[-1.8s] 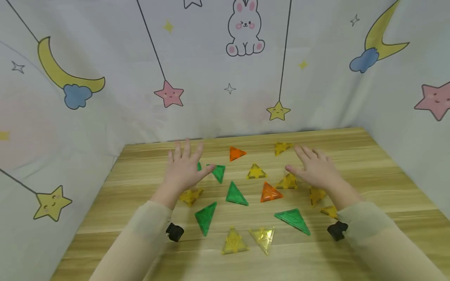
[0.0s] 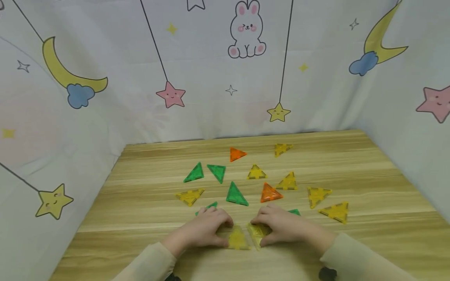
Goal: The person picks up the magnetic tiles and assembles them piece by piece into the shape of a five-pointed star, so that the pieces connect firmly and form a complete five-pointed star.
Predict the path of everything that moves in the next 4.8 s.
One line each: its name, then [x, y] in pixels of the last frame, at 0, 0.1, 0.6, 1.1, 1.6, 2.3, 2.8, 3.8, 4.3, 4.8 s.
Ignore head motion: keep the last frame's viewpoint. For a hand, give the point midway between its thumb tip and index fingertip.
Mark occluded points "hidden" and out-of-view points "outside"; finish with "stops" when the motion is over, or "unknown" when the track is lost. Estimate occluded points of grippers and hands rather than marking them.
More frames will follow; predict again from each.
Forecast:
yellow equilateral triangle tile: [238, 240] [240, 238] [240, 237] [241, 236] [237, 232] [236, 230] [235, 230] [229, 227] [228, 225] [225, 235]
yellow equilateral triangle tile: [257, 234] [254, 233] [255, 233] [254, 232] [250, 229] [248, 228] [247, 227] [240, 222] stops
orange triangle tile: [270, 194] [270, 194] [270, 194] [268, 194] [264, 199] [263, 202] [265, 218] [254, 220] stops
left hand: [228, 232] [228, 231] [240, 232] [242, 231] [238, 229] [237, 227] [237, 227] [231, 225] [234, 220] [244, 218]
right hand: [250, 231] [248, 231] [252, 208] [260, 192] [254, 197] [253, 203] [255, 219] [245, 219] [245, 196] [250, 173]

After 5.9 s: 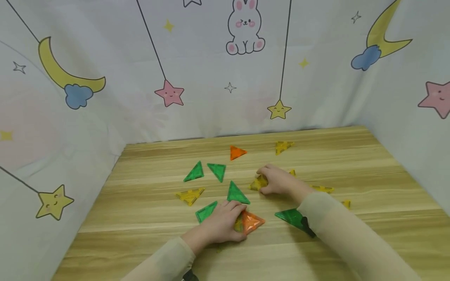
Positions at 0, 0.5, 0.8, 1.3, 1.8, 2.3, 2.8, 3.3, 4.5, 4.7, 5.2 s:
orange triangle tile: [251, 222] [246, 221] [244, 220] [242, 217] stops
yellow equilateral triangle tile: [259, 183] [261, 208] [258, 223] [255, 227] [254, 225] stops
orange triangle tile: [237, 153] [237, 153] [237, 153] [237, 153] [237, 153] [237, 153] [237, 153] [237, 153] [236, 161] [244, 169] [255, 182]
right hand: [254, 181] [255, 204] [252, 217] [250, 220] [248, 217] [249, 216] [247, 212] [243, 161] [239, 165] [248, 176] [251, 181]

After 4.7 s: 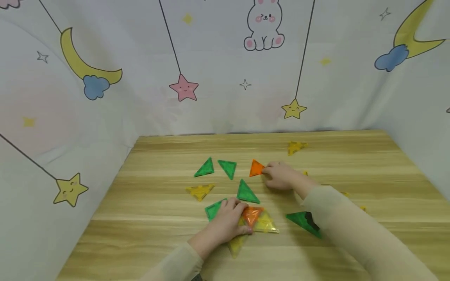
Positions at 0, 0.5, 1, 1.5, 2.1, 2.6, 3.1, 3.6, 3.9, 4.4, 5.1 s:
orange triangle tile: [256, 168] [266, 182] [264, 181] [265, 184] [271, 226] [266, 244] stops
left hand: [247, 216] [247, 216] [248, 216] [248, 216] [248, 216] [247, 215] [247, 214] [247, 215] [243, 218] [240, 225] [241, 225]
right hand: [259, 176] [262, 180] [254, 179] [256, 183] [260, 222] [254, 239] [254, 241] [260, 234] [262, 230] stops

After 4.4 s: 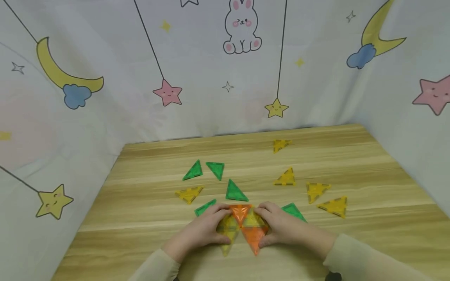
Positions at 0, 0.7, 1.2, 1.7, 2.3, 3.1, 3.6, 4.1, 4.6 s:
yellow equilateral triangle tile: [228, 240] [229, 239] [229, 238] [229, 240] [226, 242] [197, 260] stops
yellow equilateral triangle tile: [230, 222] [230, 224] [232, 225] [231, 226] [225, 224] [198, 242] stops
orange triangle tile: [240, 212] [240, 212] [241, 212] [240, 212] [236, 214] [210, 229] stops
yellow equilateral triangle tile: [252, 220] [252, 222] [252, 222] [248, 220] [249, 222] [223, 238] stops
orange triangle tile: [254, 237] [253, 239] [253, 240] [254, 237] [252, 238] [226, 257] stops
green right triangle tile: [203, 209] [203, 209] [203, 209] [203, 209] [203, 209] [196, 205] [195, 207] [205, 200] [211, 201]
yellow right triangle tile: [189, 194] [189, 194] [189, 194] [189, 194] [189, 194] [189, 194] [190, 195] [182, 194] [165, 201]
left hand: [229, 223] [230, 223] [233, 225] [232, 226] [221, 225] [194, 203] [185, 192] [178, 194] [171, 195]
right hand: [250, 225] [249, 226] [247, 227] [247, 227] [246, 224] [216, 237] [203, 202] [205, 199] [208, 195]

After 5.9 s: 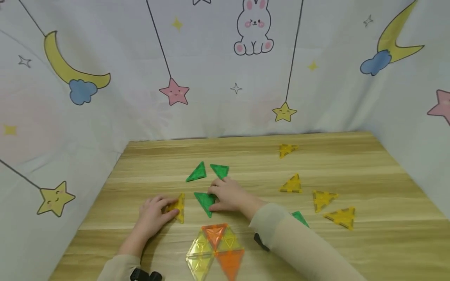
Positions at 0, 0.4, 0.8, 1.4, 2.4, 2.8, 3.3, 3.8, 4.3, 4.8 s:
green right triangle tile: [205, 202] [202, 204] [201, 205] [189, 205] stops
yellow right triangle tile: [177, 208] [185, 207] [189, 206] [176, 207] stops
green right triangle tile: [300, 218] [300, 218] [300, 218] [300, 218] [294, 225] [283, 214] [271, 203] [256, 201] [248, 201] [246, 201]
left hand: [175, 204] [183, 203] [189, 203] [175, 203] [225, 192] [236, 192] [236, 195] [229, 199] stops
right hand: [204, 201] [199, 200] [198, 202] [237, 187] [284, 222] [274, 209] [263, 199] [250, 197] [241, 198] [238, 198]

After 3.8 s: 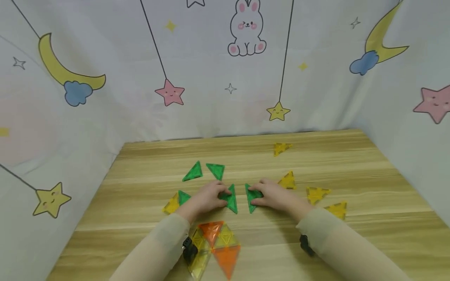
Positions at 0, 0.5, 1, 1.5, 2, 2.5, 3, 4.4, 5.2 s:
green right triangle tile: [252, 197] [244, 198] stops
green right triangle tile: [194, 172] [194, 172] [194, 172] [194, 172] [201, 173] [203, 173] [200, 177] [205, 176] [204, 176]
green right triangle tile: [217, 170] [217, 170] [217, 170] [217, 170] [218, 170] [221, 172] [229, 168] [213, 176] [215, 176]
left hand: [225, 197] [226, 196] [226, 196] [205, 176] [196, 174] [195, 173] [194, 177] [202, 176] [203, 173]
right hand: [245, 195] [237, 195] [234, 196] [229, 184] [219, 174] [222, 173] [229, 172] [213, 179] [251, 172]

